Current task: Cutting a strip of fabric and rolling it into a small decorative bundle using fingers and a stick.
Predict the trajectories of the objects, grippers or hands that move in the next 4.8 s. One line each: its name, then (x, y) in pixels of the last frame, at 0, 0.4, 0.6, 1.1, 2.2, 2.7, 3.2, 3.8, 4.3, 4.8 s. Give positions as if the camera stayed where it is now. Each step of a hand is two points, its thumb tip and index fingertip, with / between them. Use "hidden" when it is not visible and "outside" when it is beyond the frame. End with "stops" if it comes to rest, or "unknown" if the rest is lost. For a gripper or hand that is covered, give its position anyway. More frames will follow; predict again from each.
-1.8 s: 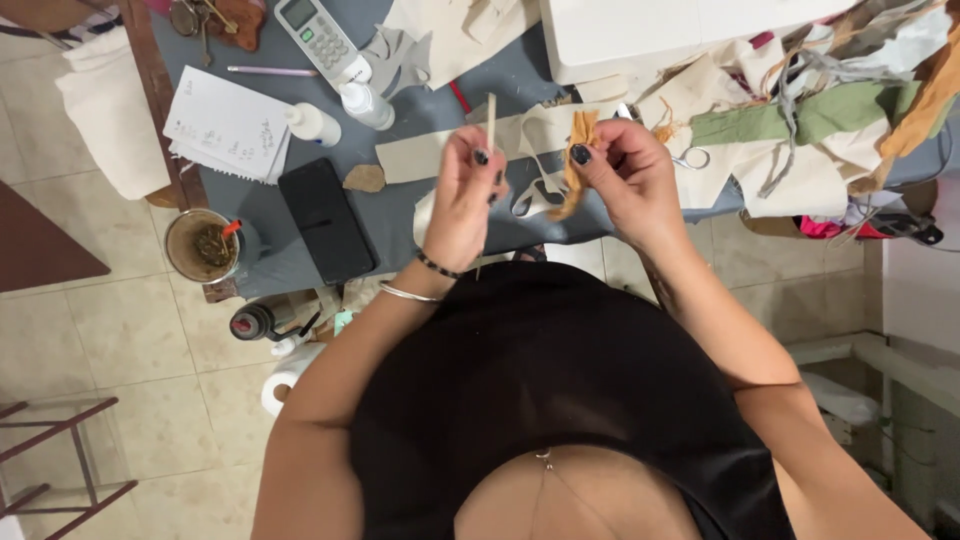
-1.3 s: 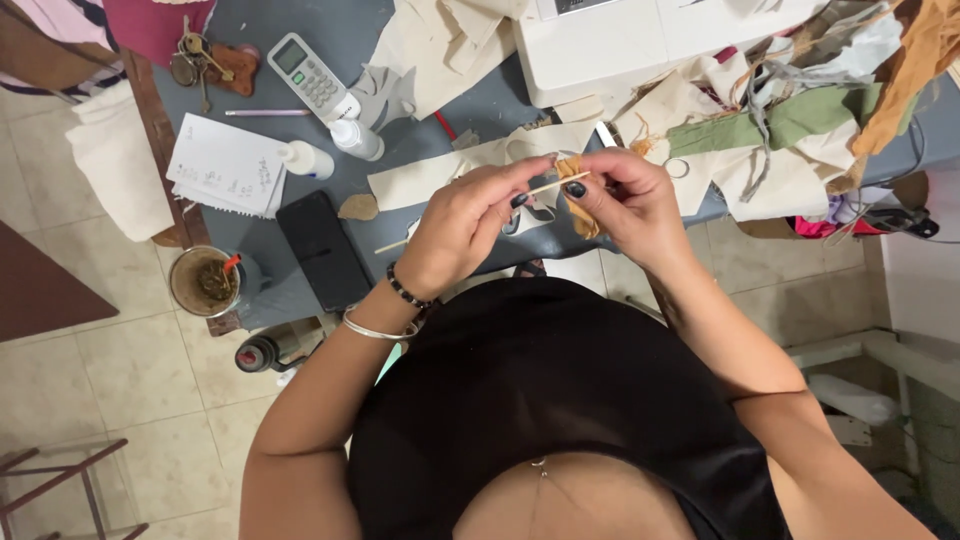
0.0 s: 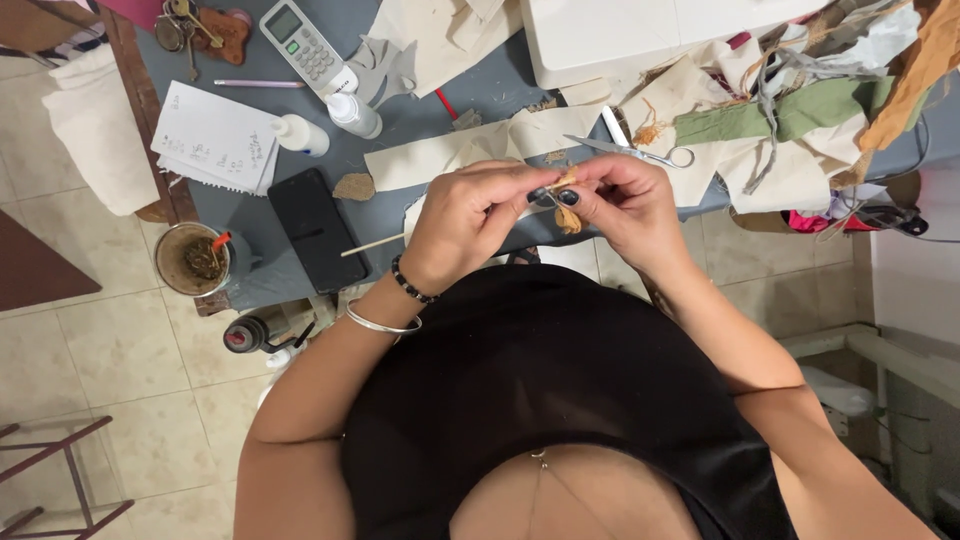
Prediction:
orange fabric strip: (567, 207) (563, 210) (567, 210) (555, 213) (542, 218) (551, 214) (554, 188) (540, 199) (529, 204) (540, 215)
thin wooden stick: (442, 222) (444, 225) (445, 225) (427, 223) (407, 210) (418, 222) (427, 224) (418, 216) (419, 221) (434, 224)
left hand: (524, 187)/(557, 169) (520, 191)/(545, 178) (518, 191)/(538, 181) (525, 194)/(538, 183) (507, 179)/(526, 175) (524, 214)/(540, 206) (525, 200)/(533, 196) (508, 184)/(523, 175) (515, 207)/(522, 204) (522, 196)/(517, 175)
right hand: (559, 197)/(567, 179) (573, 184)/(573, 175) (580, 177)/(576, 172) (568, 194)/(569, 177) (554, 248)/(553, 256) (563, 235)/(528, 201) (544, 218)/(557, 167) (530, 229)/(538, 231) (545, 217)/(539, 189) (530, 211)/(539, 193)

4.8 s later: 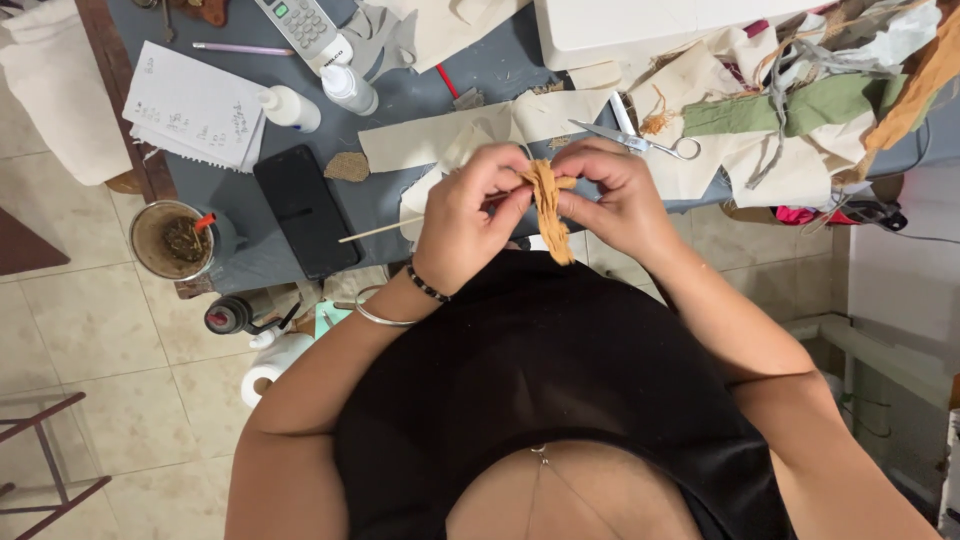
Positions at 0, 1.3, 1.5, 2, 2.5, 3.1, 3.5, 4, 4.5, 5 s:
orange fabric strip: (549, 207) (546, 192) (555, 191) (557, 212) (557, 209) (542, 198) (542, 197) (558, 176) (557, 204) (559, 196)
thin wooden stick: (438, 214) (445, 233) (447, 232) (427, 217) (434, 225) (440, 224) (430, 212) (429, 199) (441, 211) (439, 213)
left hand: (532, 187)/(529, 165) (528, 198)/(551, 172) (515, 193)/(547, 179) (500, 183)/(526, 170) (517, 201)/(533, 194) (511, 191)/(538, 176) (499, 181)/(523, 170) (512, 199)/(528, 191) (526, 209)/(540, 203) (522, 210)/(537, 203)
right hand: (537, 202)/(547, 183) (542, 193)/(544, 176) (538, 203)/(545, 183) (559, 217)/(555, 217) (555, 241)/(556, 196) (531, 206)/(532, 189) (541, 224)/(548, 221) (590, 168)/(563, 139) (555, 204)/(551, 188) (563, 182)/(562, 172)

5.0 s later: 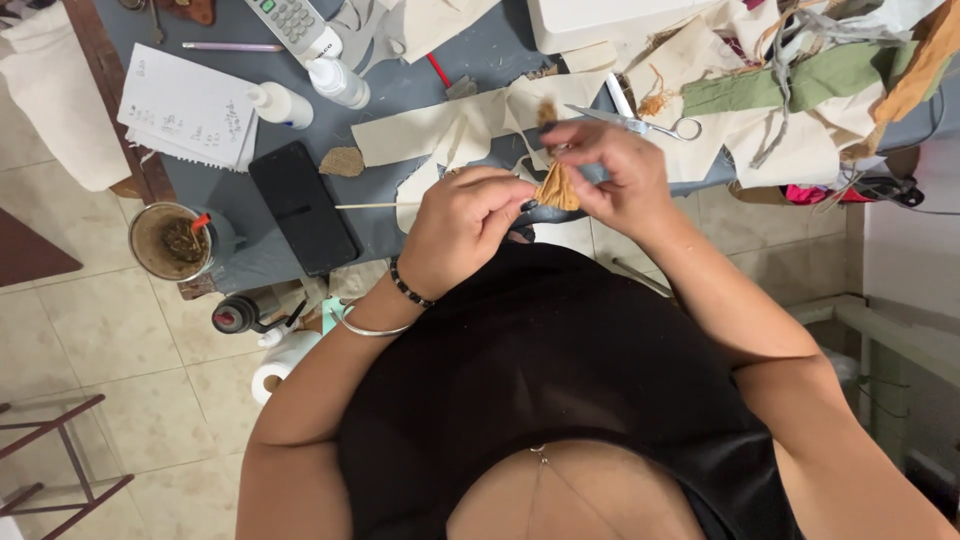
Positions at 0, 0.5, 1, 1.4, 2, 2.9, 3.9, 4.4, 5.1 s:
orange fabric strip: (557, 183) (536, 164) (534, 133) (537, 159) (531, 168) (540, 174) (565, 200) (550, 181) (526, 197)
thin wooden stick: (435, 204) (415, 190) (450, 174) (468, 192) (484, 232) (438, 186) (441, 200) (438, 201) (426, 204)
left hand: (518, 198)/(534, 191) (493, 160)/(505, 146) (494, 140)/(501, 126) (512, 166)/(523, 165) (511, 189)/(522, 201) (502, 144)/(510, 129) (526, 202)/(540, 197) (512, 166)/(523, 157) (510, 195)/(518, 197)
right hand: (560, 169)/(559, 159) (531, 214)/(519, 211) (553, 177)/(534, 143) (540, 170)/(537, 139) (560, 155)/(549, 148) (530, 194)/(545, 191) (566, 192)/(550, 180) (544, 200)/(555, 200) (554, 271)/(539, 207)

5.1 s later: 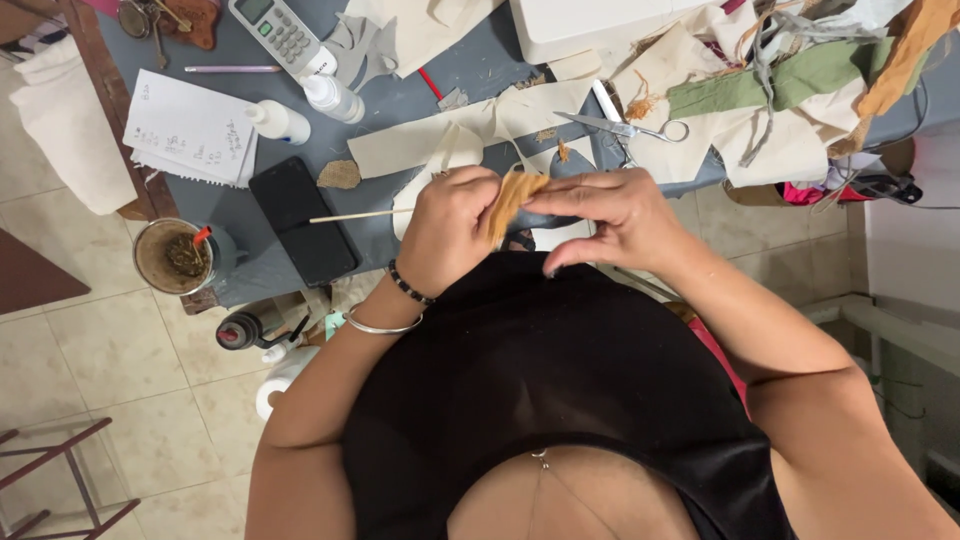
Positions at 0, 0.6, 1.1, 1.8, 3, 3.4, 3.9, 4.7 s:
orange fabric strip: (513, 198) (545, 193) (531, 164) (471, 127) (476, 115) (464, 144) (456, 140) (474, 137)
thin wooden stick: (417, 210) (438, 212) (470, 198) (488, 211) (495, 203) (493, 229) (490, 232) (489, 218)
left hand: (499, 198)/(507, 200) (508, 196)/(521, 185) (511, 179)/(513, 154) (473, 132)/(471, 116) (452, 95)/(449, 83) (472, 112)/(475, 82) (452, 137)/(482, 85) (448, 165)/(465, 169)
right hand: (542, 268)/(524, 206) (523, 215)/(528, 216) (537, 191)/(545, 192) (459, 190)/(463, 135) (488, 133)/(480, 136) (470, 172)/(470, 176) (459, 176)/(455, 179) (496, 134)/(482, 141)

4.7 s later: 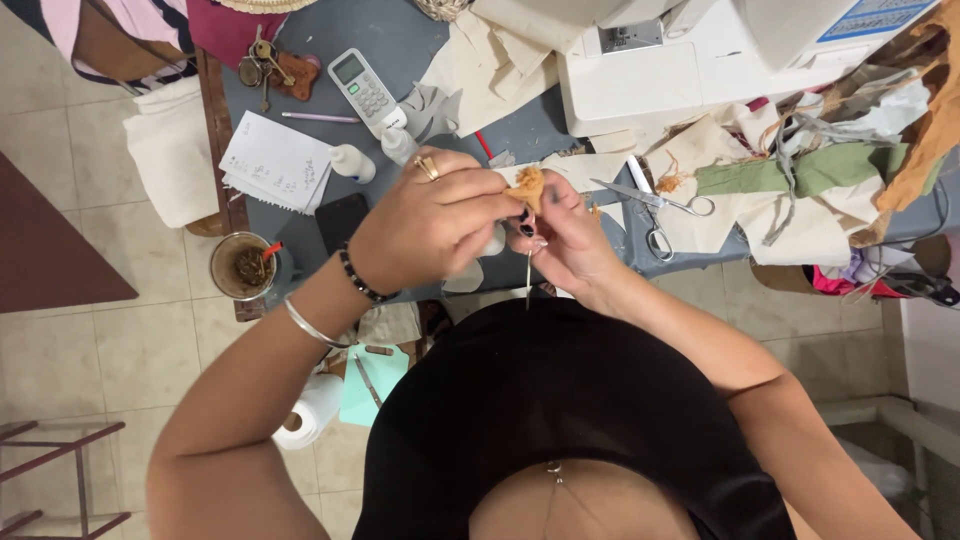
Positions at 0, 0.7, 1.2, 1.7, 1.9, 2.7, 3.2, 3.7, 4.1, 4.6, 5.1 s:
orange fabric strip: (526, 186) (527, 191) (525, 193) (514, 180) (538, 213) (558, 197) (549, 227) (558, 224) (557, 241) (546, 231) (563, 243)
thin wooden stick: (530, 258) (527, 264) (526, 261) (516, 246) (525, 271) (504, 232) (462, 244) (430, 253) (456, 273) (441, 269) (443, 261)
left hand: (504, 205)/(517, 210) (529, 210)/(537, 195) (514, 208)/(529, 199) (510, 194)/(529, 203) (532, 227)/(543, 241) (540, 219)/(545, 219) (534, 229)/(536, 239) (519, 234)/(528, 229) (533, 250)/(540, 256) (527, 240)/(529, 244) (527, 245)/(527, 260)
right hand: (544, 187)/(531, 192) (524, 208)/(520, 230) (523, 220)/(516, 248) (536, 214)/(529, 171) (550, 201)/(534, 195) (549, 218)/(560, 198) (549, 234)/(535, 213) (552, 236)/(547, 207) (555, 245)/(549, 229) (552, 234)/(545, 224) (552, 239)/(552, 233)

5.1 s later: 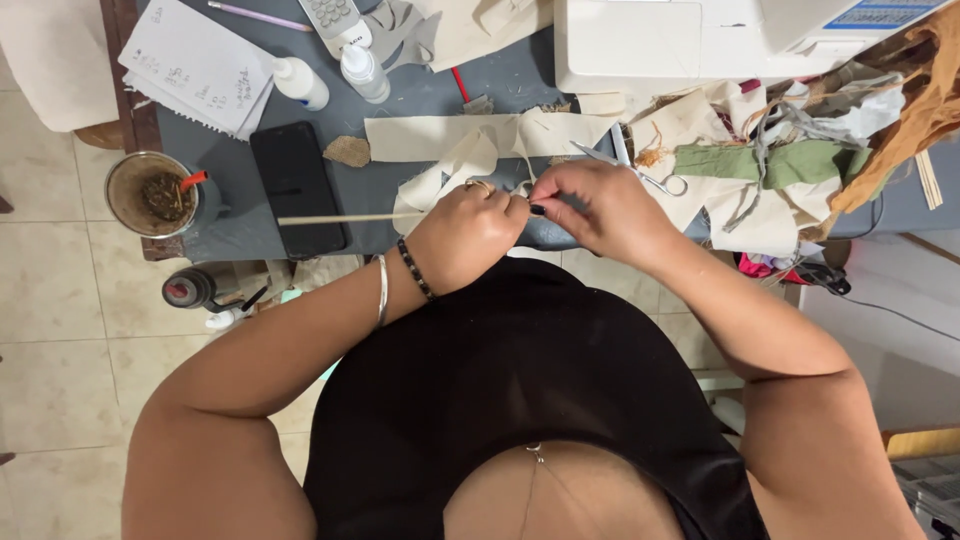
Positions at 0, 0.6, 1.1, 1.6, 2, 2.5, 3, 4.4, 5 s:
orange fabric strip: (546, 211) (563, 227) (578, 211) (616, 191) (591, 171) (544, 186) (605, 181) (699, 270) (673, 277)
thin wooden stick: (408, 216) (419, 202) (473, 206) (507, 200) (534, 194) (497, 219) (546, 203) (631, 244) (626, 254)
left hand: (503, 208)/(502, 224) (540, 216)/(560, 211) (547, 212)/(555, 203) (600, 206)/(601, 197) (572, 181)/(571, 172) (526, 199)/(533, 187) (590, 193)/(586, 180) (673, 270)/(677, 266) (648, 266)/(651, 270)
right hand: (535, 206)/(536, 199) (558, 209)/(553, 194) (625, 168)/(563, 173) (612, 204)/(623, 196) (660, 106)/(653, 89) (702, 46)/(752, 23) (707, 132)/(694, 143) (658, 316)/(656, 316) (659, 298)/(642, 297)

